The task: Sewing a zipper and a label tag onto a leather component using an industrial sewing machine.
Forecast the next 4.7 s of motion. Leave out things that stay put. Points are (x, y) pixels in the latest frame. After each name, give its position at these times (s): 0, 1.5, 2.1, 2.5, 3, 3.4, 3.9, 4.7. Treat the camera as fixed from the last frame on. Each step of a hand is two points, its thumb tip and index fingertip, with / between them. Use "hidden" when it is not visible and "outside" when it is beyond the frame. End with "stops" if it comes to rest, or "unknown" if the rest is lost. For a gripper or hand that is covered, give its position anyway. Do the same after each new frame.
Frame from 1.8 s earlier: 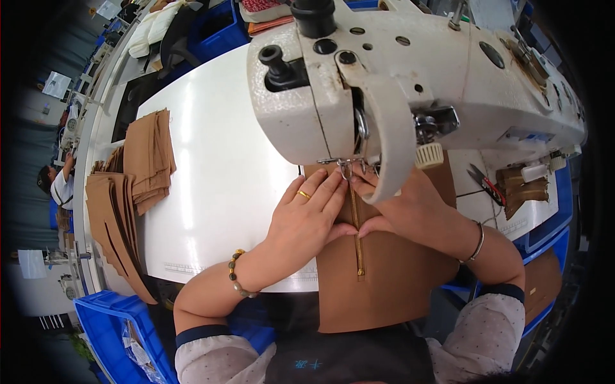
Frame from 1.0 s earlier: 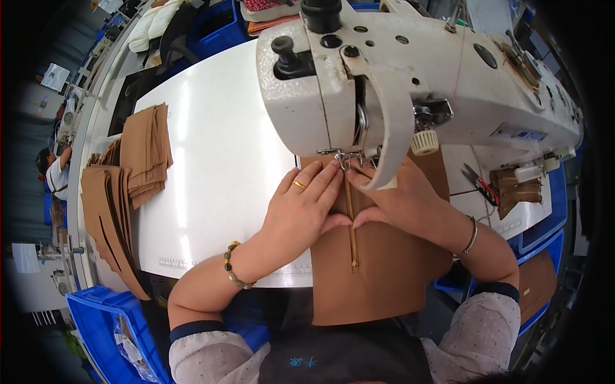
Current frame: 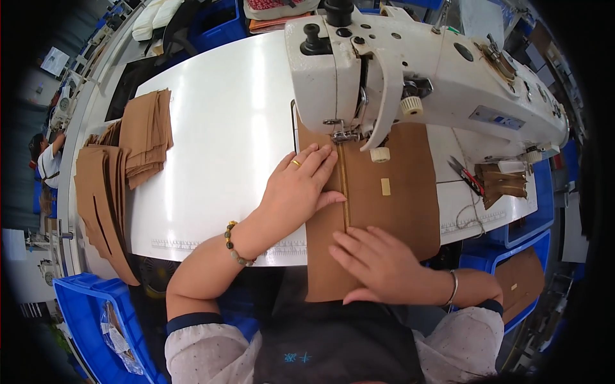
large brown panel with gold zipper and label: (370, 202) (384, 187) (385, 185) (385, 185) (383, 184) (372, 195) (365, 202) (366, 200)
left hand: (340, 197)/(331, 155) (347, 251)/(340, 248) (353, 253)/(348, 246) (352, 254)/(348, 245) (348, 258)/(343, 250) (336, 270)/(344, 249) (326, 284)/(336, 262) (334, 259)/(331, 201)
right hand: (351, 294)/(337, 250) (453, 194)/(437, 187) (408, 225)/(406, 205) (414, 201)/(412, 182) (417, 157)/(416, 140) (388, 231)/(382, 213) (358, 267)/(344, 245) (354, 260)/(351, 226)

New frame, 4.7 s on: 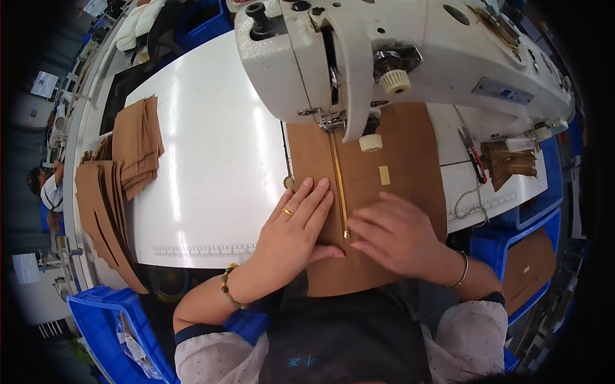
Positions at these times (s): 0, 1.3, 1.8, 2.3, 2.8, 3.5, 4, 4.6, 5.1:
large brown panel with gold zipper and label: (365, 190) (361, 181) (358, 170) (358, 161) (357, 151) (347, 166) (346, 162) (340, 150) (337, 133)
left hand: (336, 254)/(328, 194) (338, 230)/(329, 169) (333, 207)/(324, 145) (334, 214)/(328, 168) (334, 210)/(333, 167) (336, 188)/(328, 153) (336, 183)/(326, 146) (325, 158)/(329, 138) (299, 158)/(296, 150)
right hand: (356, 254)/(351, 219) (353, 224)/(345, 168) (347, 199)/(347, 154) (354, 220)/(346, 175) (353, 214)/(345, 170) (353, 191)/(345, 150) (358, 183)/(350, 147) (349, 202)/(340, 166) (381, 154)/(371, 144)

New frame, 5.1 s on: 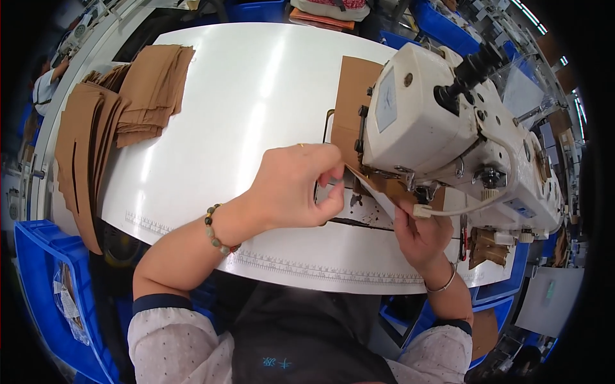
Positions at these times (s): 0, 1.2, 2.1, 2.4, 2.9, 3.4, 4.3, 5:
large brown panel with gold zipper and label: (375, 178) (374, 187) (355, 205) (355, 201) (356, 202) (367, 200) (374, 204) (374, 201)
left hand: (331, 186)/(334, 178) (346, 216)/(359, 183) (344, 231)/(351, 189) (347, 221)/(351, 179) (348, 215)/(356, 177) (352, 217)/(352, 177) stops
right hand: (400, 210)/(398, 199) (354, 223)/(356, 200) (364, 214)/(363, 192) (366, 201)/(368, 189) (368, 201)/(369, 187) (380, 221)/(384, 211) (567, 212)/(560, 206) (543, 230)/(542, 222)

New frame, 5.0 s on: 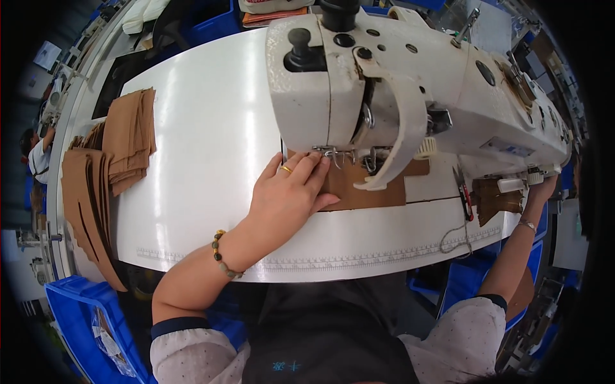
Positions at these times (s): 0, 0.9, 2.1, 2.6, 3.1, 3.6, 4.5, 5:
large brown panel with gold zipper and label: (352, 180) (393, 173) (368, 214) (364, 220) (363, 219) (363, 218) (375, 203) (376, 183)
left hand: (333, 201)/(321, 164) (351, 267)/(352, 250) (331, 225)/(319, 171) (331, 222)/(320, 169) (333, 219)/(319, 168) (332, 217)/(318, 166) (332, 217)/(319, 165) (326, 206)/(321, 158)
right hand: (555, 163)/(552, 154) (400, 220)/(395, 209) (342, 216)/(351, 191) (343, 212)/(349, 182) (342, 208)/(349, 179) (342, 207)/(348, 177) (382, 159)/(389, 149) (329, 245)/(329, 213)

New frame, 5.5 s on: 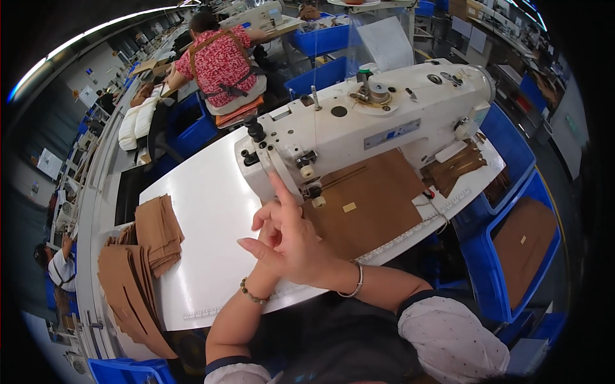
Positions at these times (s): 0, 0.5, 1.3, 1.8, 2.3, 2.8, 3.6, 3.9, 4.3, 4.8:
large brown panel with gold zipper and label: (346, 200) (342, 200) (342, 207) (364, 261) (364, 261) (362, 264) (361, 265) (338, 270) (543, 206) (527, 237)
red and black thread snips: (428, 194) (428, 194) (435, 184) (486, 176) (495, 183) (325, 235) (394, 169) stops
left hand: (306, 233)/(302, 208) (301, 234)/(297, 208) (318, 257)/(319, 239) (335, 315)/(337, 297) (355, 325)/(340, 297) (349, 314)/(338, 294) (334, 309)/(334, 299) (285, 304)/(281, 293) (248, 279)/(242, 267) (250, 277)/(245, 266)
right hand: (246, 249)/(266, 192) (276, 269)/(273, 247) (447, 196)/(441, 174) (495, 187)/(493, 170) (500, 192)/(494, 175) (339, 235)/(324, 228) (364, 210)/(366, 194) (353, 242)/(365, 228) (568, 223)/(564, 226) (478, 171)/(477, 166)

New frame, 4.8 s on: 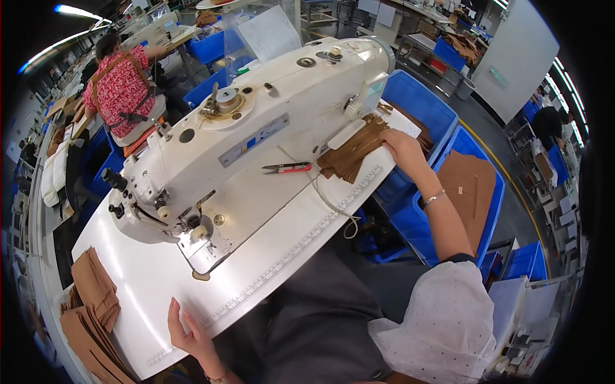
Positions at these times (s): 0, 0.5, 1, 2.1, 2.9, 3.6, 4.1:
brown zipper strip: hidden (368, 140) (264, 264) (265, 263) (267, 260) (270, 273) (270, 256)
small brown rectangular fabric piece: hidden hidden hidden (90, 284) (90, 281) (203, 294) (231, 274)
left hand: (182, 312)/(174, 302) (190, 308)/(180, 298) (212, 251)/(193, 233) (207, 234)/(196, 220) (93, 283)/(96, 285) (208, 309)/(205, 294) (229, 276)/(221, 275)
right hand: (389, 144)/(387, 140) (380, 140)/(380, 134) (270, 258)/(256, 257) (273, 252)/(254, 251) (267, 253)/(255, 251) (262, 263)/(240, 261) (238, 242)/(219, 239)

